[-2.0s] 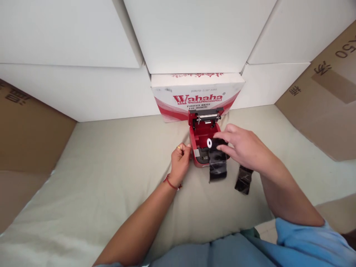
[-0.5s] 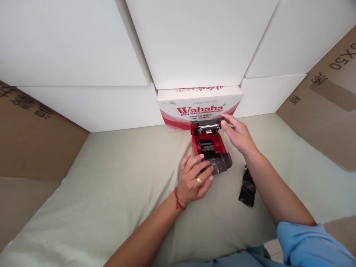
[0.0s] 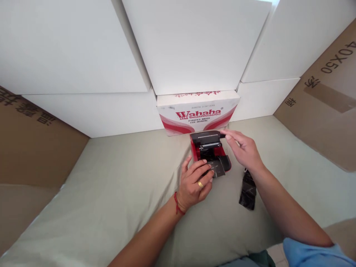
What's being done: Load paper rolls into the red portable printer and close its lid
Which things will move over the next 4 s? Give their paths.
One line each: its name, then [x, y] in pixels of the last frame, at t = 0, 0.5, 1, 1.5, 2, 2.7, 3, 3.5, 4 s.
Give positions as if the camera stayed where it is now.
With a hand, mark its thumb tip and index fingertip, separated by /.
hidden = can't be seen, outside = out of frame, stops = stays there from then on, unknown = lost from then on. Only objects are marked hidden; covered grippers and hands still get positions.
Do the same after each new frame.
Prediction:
black paper roll: [210, 157] [212, 162] [212, 162] [212, 162] [212, 162] [220, 154] [224, 192] [223, 197] [223, 197]
black paper roll: [249, 188] [249, 188] [249, 188] [249, 188] [249, 188] [249, 188] [249, 188] [248, 179] [233, 157]
left hand: [208, 178]/[216, 174] [197, 168]/[201, 153] [196, 163]/[201, 154] [195, 163]/[184, 138] [195, 159]/[186, 140] [191, 153]/[188, 147] [192, 154]/[188, 147] [196, 165]/[190, 150] [202, 169]/[195, 151]
right hand: [226, 136]/[219, 134] [216, 164]/[215, 152] [218, 164]/[215, 153] [244, 159]/[238, 162] [221, 150]/[215, 154] [221, 158]/[217, 152] [225, 189]/[220, 187] [253, 173]/[249, 166] [241, 158]/[237, 152]

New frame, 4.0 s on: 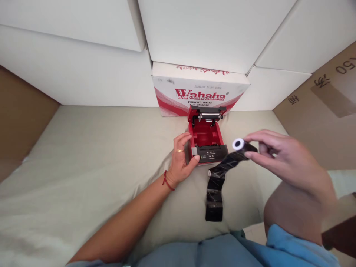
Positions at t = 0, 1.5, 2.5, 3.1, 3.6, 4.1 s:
black paper roll: [243, 149] [204, 136] [202, 138] [204, 140] [210, 149] [208, 149]
left hand: [199, 156]/[193, 137] [205, 165]/[212, 160] [206, 164]/[213, 156] [211, 169]/[218, 163] [208, 165]/[215, 159] [193, 151]/[197, 138]
right hand: [244, 150]/[239, 144] [207, 135]/[204, 131] [226, 109]/[222, 112] [223, 118]/[217, 113] [219, 142]/[212, 139] [219, 153]/[213, 139]

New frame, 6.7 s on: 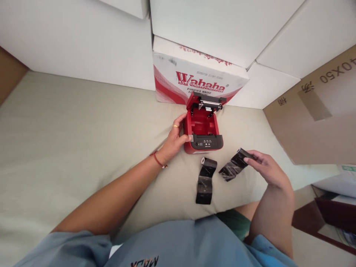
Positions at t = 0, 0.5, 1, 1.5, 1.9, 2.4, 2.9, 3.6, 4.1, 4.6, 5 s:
black paper roll: [207, 172] [203, 171] [220, 142] [203, 132] [203, 131] [201, 128] [202, 130] [205, 142] stops
black paper roll: [240, 159] [230, 170] stops
left hand: [190, 137]/[187, 115] [190, 137]/[187, 115] [191, 137]/[187, 115] [190, 138]/[187, 115] [190, 135]/[185, 118] [198, 152]/[207, 146] [198, 151]/[207, 146] [190, 135]/[197, 119] [194, 134]/[195, 108] [194, 137]/[182, 108] [194, 139]/[187, 112]
right hand: [242, 157]/[240, 155] [209, 164]/[204, 160] [222, 144]/[216, 136] [203, 125]/[197, 120] [201, 125]/[197, 118] [219, 132]/[213, 129] [230, 106]/[218, 103] [211, 142]/[211, 129] [214, 143]/[210, 134] [215, 156]/[209, 150] [216, 125]/[210, 127]

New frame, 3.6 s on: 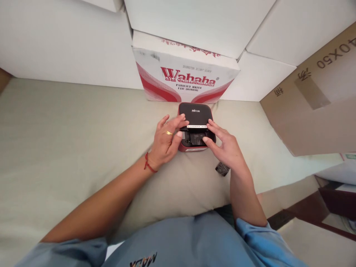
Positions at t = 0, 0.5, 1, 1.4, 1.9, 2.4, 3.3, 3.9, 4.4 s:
black paper roll: [196, 139] [196, 139] [196, 139] [196, 139] [193, 125] [196, 125] [200, 175] stops
black paper roll: [222, 168] [222, 168] [222, 168] [222, 168] [222, 168] [222, 168] [222, 168] [232, 155] [201, 125]
left hand: [179, 133]/[186, 116] [185, 131]/[184, 105] [185, 134]/[172, 105] [185, 136]/[177, 109] [185, 133]/[178, 110] stops
right hand: [203, 138]/[202, 125] [206, 140]/[202, 130] [207, 152]/[201, 146] [206, 120]/[201, 123] [197, 123]/[195, 119] [200, 125]/[197, 118] [219, 153]/[216, 150] [236, 152]/[235, 149] [206, 125]/[201, 116]

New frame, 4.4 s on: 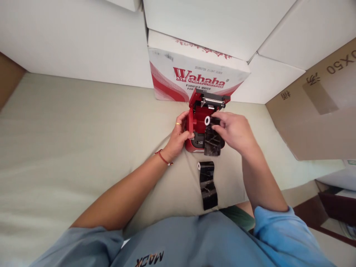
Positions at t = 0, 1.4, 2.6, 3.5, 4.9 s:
black paper roll: [214, 128] [203, 129] [206, 141] [206, 141] [237, 143]
left hand: [194, 133]/[189, 112] [205, 152]/[215, 145] [192, 132]/[201, 119] [194, 136]/[184, 105] [194, 135]/[190, 111]
right hand: [215, 127]/[210, 118] [226, 134]/[220, 128] [213, 141]/[213, 127] [215, 155]/[209, 146] [238, 143]/[235, 140]

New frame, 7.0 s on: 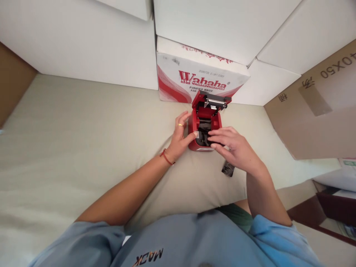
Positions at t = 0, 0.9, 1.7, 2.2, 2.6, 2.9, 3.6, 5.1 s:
red portable printer with black lid: hidden [208, 126] [209, 127] [208, 130] [201, 143] [202, 142] [204, 141] [203, 139]
black paper roll: [204, 131] [209, 140] [209, 138] [210, 138] [204, 155] [206, 155] [203, 156] [217, 175]
right hand: [212, 143]/[206, 139] [232, 121]/[220, 119] [222, 135]/[213, 130] [228, 130]/[219, 115] [218, 146]/[215, 131] [215, 157]/[217, 141] [207, 172]/[201, 161] [220, 173]/[214, 169]

